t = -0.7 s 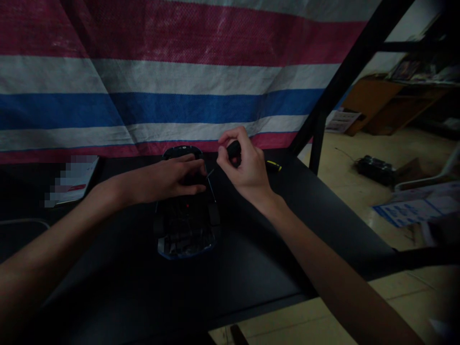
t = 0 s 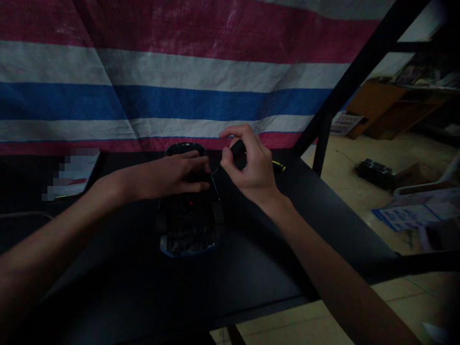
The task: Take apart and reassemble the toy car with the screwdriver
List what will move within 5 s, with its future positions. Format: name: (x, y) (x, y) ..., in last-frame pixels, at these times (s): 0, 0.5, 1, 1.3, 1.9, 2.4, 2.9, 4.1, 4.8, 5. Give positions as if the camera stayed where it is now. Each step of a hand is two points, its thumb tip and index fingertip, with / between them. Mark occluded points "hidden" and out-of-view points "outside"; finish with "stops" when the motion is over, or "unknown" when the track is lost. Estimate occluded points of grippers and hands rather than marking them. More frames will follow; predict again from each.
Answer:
right hand: (226, 151)/(218, 141) (224, 148)/(221, 145) (226, 152)/(219, 143) (226, 151)/(219, 145) (227, 150)/(222, 144) (225, 146)/(226, 149) (227, 144)/(227, 151) (224, 148)/(227, 152) (225, 147)/(228, 154) (224, 148)/(225, 149)

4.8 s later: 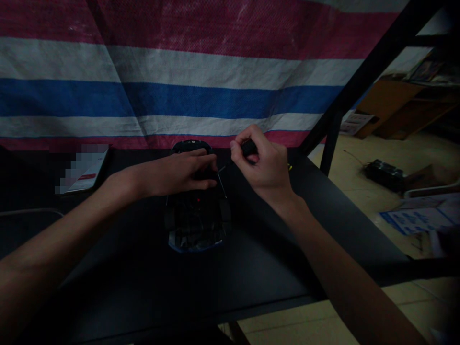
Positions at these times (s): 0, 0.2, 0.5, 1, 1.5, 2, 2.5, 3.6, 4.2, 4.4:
black-handled screwdriver: (239, 154) (240, 154) (240, 155) (242, 157) (239, 154) (238, 155) (240, 153) (240, 151) (227, 146) (232, 148)
right hand: (233, 145)/(236, 152) (233, 146)/(233, 147) (235, 147)/(233, 148) (240, 148)/(236, 147) (234, 148)/(230, 140) (231, 149)/(229, 147) (235, 145)/(235, 149) (234, 147)/(233, 135) (220, 148)/(222, 141) (229, 147)/(222, 139)

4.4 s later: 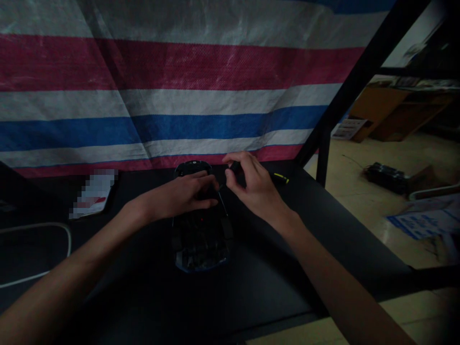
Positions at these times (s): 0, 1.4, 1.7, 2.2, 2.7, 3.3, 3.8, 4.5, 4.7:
black-handled screwdriver: (231, 172) (224, 184) (224, 183) (228, 184) (230, 181) (248, 180) (204, 176) (172, 177) (173, 178)
left hand: (218, 204)/(219, 195) (221, 197)/(215, 195) (220, 195)/(215, 198) (224, 191)/(221, 192) (231, 193)/(224, 195) (195, 178)/(192, 164) (176, 195)/(169, 175) stops
right hand: (229, 172)/(222, 165) (220, 187)/(215, 183) (220, 188)/(214, 183) (219, 190)/(217, 185) (225, 187)/(221, 181) (243, 171)/(242, 169) (200, 162)/(202, 170) (163, 178)/(167, 178) (162, 179)/(166, 179)

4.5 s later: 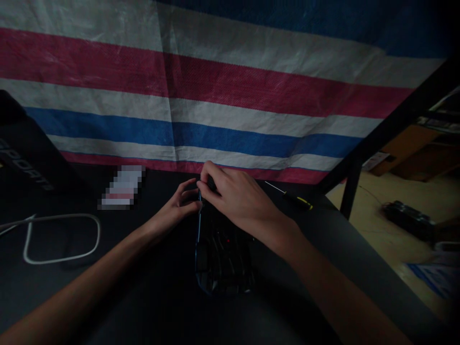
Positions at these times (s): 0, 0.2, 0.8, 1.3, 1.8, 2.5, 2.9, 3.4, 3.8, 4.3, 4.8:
right hand: (202, 183)/(203, 184) (201, 184)/(202, 185) (203, 183)/(202, 181) (202, 189)/(200, 187) (206, 189)/(202, 186) (204, 193)/(195, 186) (208, 181)/(202, 179) (197, 188)/(194, 185) (205, 185)/(200, 183) (205, 191)/(197, 185) (204, 192)/(196, 191)

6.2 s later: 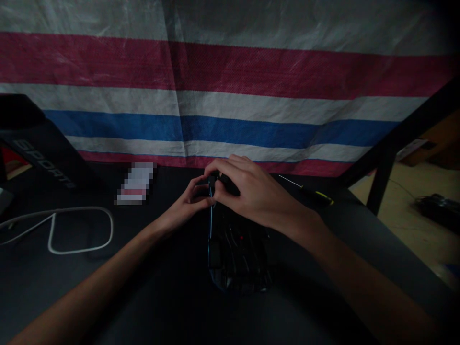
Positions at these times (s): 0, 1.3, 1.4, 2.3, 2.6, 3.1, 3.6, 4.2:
black-handled screwdriver: (225, 183) (223, 180) (224, 179) (227, 182) (224, 185) (219, 194) (225, 184) (225, 182)
right hand: (216, 185)/(209, 184) (217, 192)/(207, 182) (222, 190)/(208, 183) (216, 184)/(212, 179) (223, 194)/(209, 194) (203, 194)/(199, 199) (225, 194)/(213, 189) (215, 179)/(214, 177)

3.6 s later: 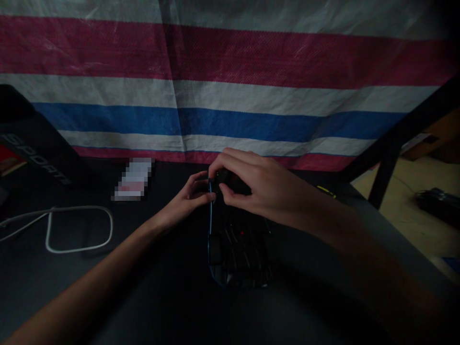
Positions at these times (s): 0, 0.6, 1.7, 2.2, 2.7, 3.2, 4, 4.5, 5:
right hand: (224, 189)/(212, 184) (214, 174)/(213, 171) (220, 183)/(207, 171) (225, 182)/(213, 184) (227, 192)/(210, 193) (209, 182)/(206, 177) (231, 191)/(212, 190) (215, 175)/(210, 170) (226, 181)/(214, 191)

